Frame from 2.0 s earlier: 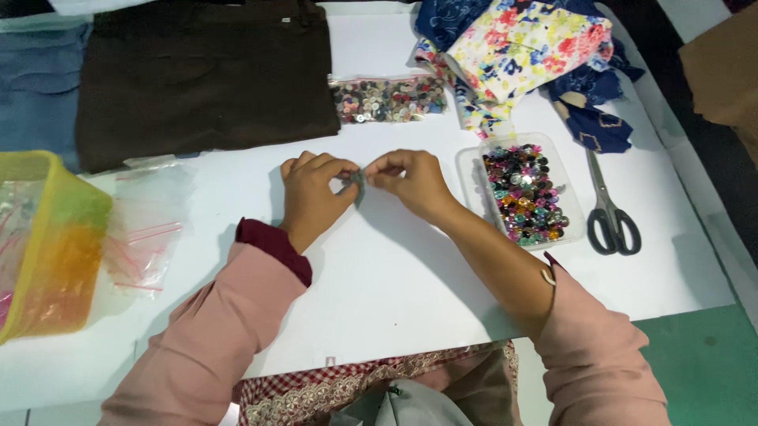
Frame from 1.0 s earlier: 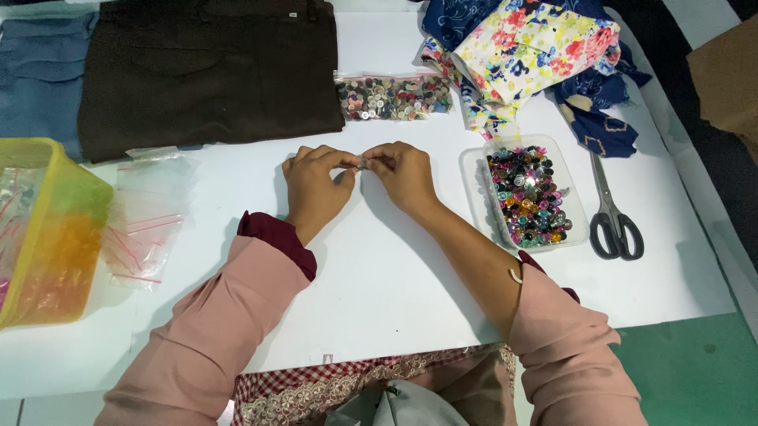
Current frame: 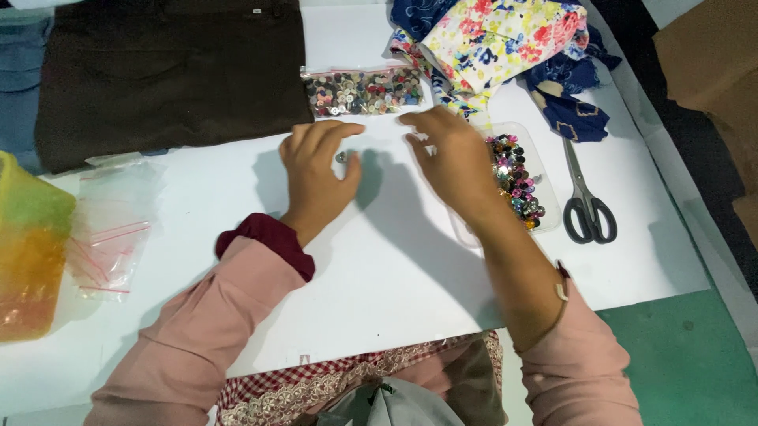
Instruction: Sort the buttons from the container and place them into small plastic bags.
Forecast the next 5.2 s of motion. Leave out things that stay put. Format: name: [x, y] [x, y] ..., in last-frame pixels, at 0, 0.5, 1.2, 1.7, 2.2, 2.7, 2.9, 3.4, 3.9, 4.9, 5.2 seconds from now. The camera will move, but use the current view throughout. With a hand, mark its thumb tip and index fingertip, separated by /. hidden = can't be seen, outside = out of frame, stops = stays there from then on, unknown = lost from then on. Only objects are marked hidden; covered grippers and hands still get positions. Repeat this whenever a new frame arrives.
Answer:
small silver button: hidden hidden hidden hidden hidden hidden hidden hidden hidden [368, 173] [345, 162]
left hand: [352, 157]/[362, 131] [486, 184]/[493, 174] [487, 170]/[489, 171] [504, 153]/[498, 164] [491, 164]/[497, 160] [490, 166]/[497, 161] [489, 164]/[497, 159] [477, 168]/[485, 162] [476, 171]/[484, 167] [323, 167]/[330, 161] [321, 168]/[325, 154]
right hand: [413, 136]/[402, 122] [533, 169]/[526, 153] [516, 185]/[517, 178] [513, 172]/[517, 164] [523, 167]/[519, 159] [511, 177]/[510, 165] [509, 178]/[511, 169] [509, 174]/[512, 166] [507, 174]/[509, 164] [373, 174]/[373, 170] [356, 164]/[352, 163]

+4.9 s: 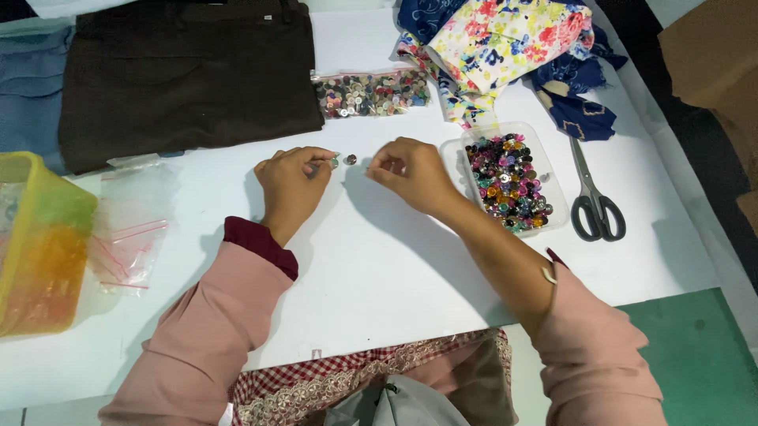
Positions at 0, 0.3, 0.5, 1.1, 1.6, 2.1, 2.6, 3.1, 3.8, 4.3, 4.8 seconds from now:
small silver button: [368, 172] [346, 162] stops
left hand: [324, 167]/[331, 161] [323, 168]/[327, 155] [324, 167]/[326, 154] [376, 183]/[385, 177] [475, 177]/[478, 163] [475, 175]/[478, 169] [484, 174]/[483, 171] [487, 168]/[487, 164] [482, 170]/[485, 162] [494, 174]/[500, 166] [488, 181]/[488, 180]
right hand: [373, 173]/[373, 169] [357, 163]/[354, 163] [356, 159]/[353, 157] [458, 145]/[452, 132] [522, 161]/[515, 148] [514, 179]/[509, 155] [514, 170]/[509, 164] [505, 190]/[509, 167] [508, 174]/[505, 155] [520, 158]/[506, 142] [527, 161]/[507, 133]

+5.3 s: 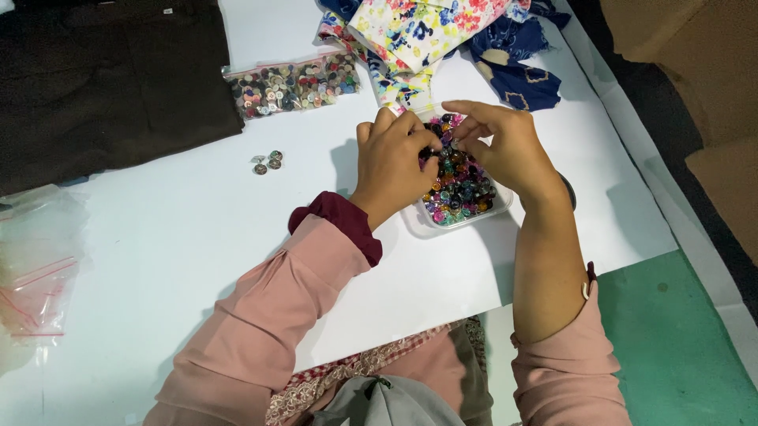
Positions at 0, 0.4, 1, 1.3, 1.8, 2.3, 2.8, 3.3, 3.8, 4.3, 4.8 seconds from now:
small silver button: hidden [442, 144] [389, 148] [361, 151] [312, 155] [268, 188] [267, 186] [265, 182] [268, 196] stops
small silver button: hidden hidden hidden hidden [450, 131] [275, 187] [273, 183] [276, 193] stops
left hand: [431, 161]/[433, 152] [441, 142]/[441, 135] [428, 137]/[433, 132] [427, 140]/[431, 136] [305, 156]/[310, 152] [258, 194]/[259, 184] [259, 188]/[255, 179] [259, 192]/[253, 182] [346, 224]/[358, 219] [427, 226]/[418, 210] [434, 209]/[442, 198]
right hand: [468, 144]/[447, 109] [451, 142]/[444, 91] [457, 153]/[450, 140] [458, 151]/[452, 143] [456, 133]/[461, 126] [299, 184]/[297, 180] [297, 179]/[296, 177] [303, 175]/[296, 172] [393, 194]/[382, 182] [450, 230]/[444, 199] [460, 206]/[450, 187]

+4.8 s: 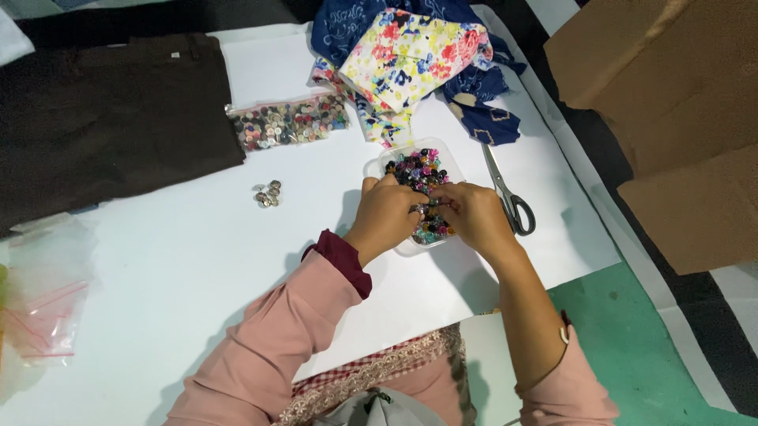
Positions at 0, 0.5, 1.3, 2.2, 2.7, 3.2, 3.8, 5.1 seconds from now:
small silver button: hidden hidden hidden [401, 192] [273, 212] [272, 209] [278, 212] [278, 212]
small silver button: hidden hidden hidden [424, 189] [295, 203] [289, 206] [303, 213] [303, 213]
left hand: [417, 214]/[424, 204] [422, 197]/[433, 184] [414, 193]/[421, 202] [397, 195]/[399, 195] [271, 215]/[261, 211] [275, 214]/[263, 208] [137, 280]/[116, 249] [83, 303]/[72, 295]
right hand: [441, 211]/[432, 194] [441, 203]/[438, 183] [434, 208]/[433, 205] [427, 189]/[424, 184] [305, 203]/[297, 199] [296, 204]/[291, 199] [183, 269]/[169, 266] [92, 285]/[83, 286]

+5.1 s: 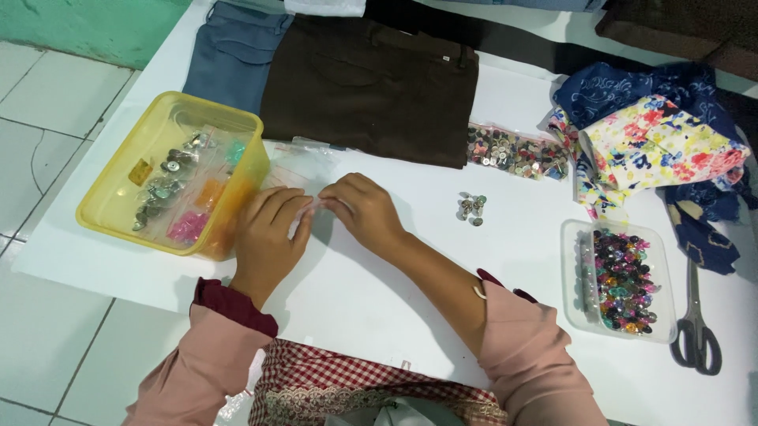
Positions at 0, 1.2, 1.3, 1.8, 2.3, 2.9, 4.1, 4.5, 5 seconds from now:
small clear zip bag: [310, 207] [469, 224] [468, 225] [466, 216] [465, 202] [455, 192] [464, 202] [462, 200] [458, 205]
left hand: [310, 210]/[309, 200] [461, 207]/[457, 207] [460, 210]/[458, 212] [483, 230]/[472, 187] [473, 209]/[469, 178] [468, 200]/[456, 172] [479, 216]/[467, 179] [476, 210]/[466, 177] [475, 221]/[469, 186]
right hand: [324, 199]/[320, 197] [485, 211]/[480, 204] [484, 205]/[477, 204] [480, 213]/[469, 205] [491, 201]/[490, 192] [490, 233]/[483, 228] [476, 198]/[480, 186] [493, 186]/[493, 174] [487, 212]/[484, 195]

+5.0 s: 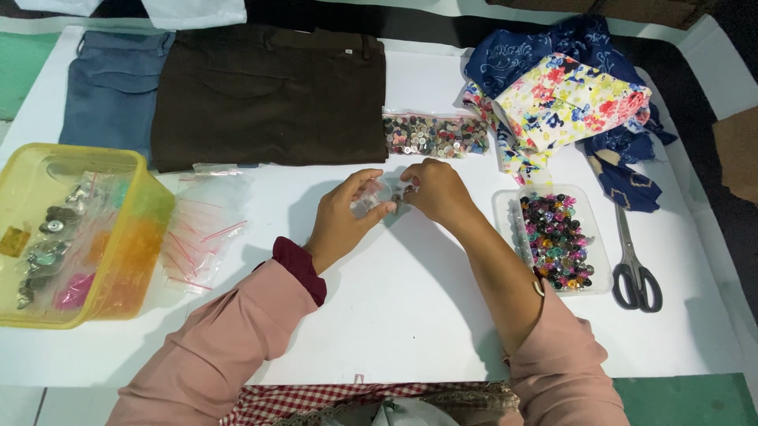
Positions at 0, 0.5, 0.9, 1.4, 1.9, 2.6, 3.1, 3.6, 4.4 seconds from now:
right hand: [412, 195]/[406, 179] [408, 172]/[407, 159] [387, 185]/[373, 175] [404, 172]/[394, 161] [399, 200]/[395, 186] [410, 180]/[402, 171] [409, 174]/[400, 167] [383, 178]/[375, 166] [406, 208]/[395, 200]

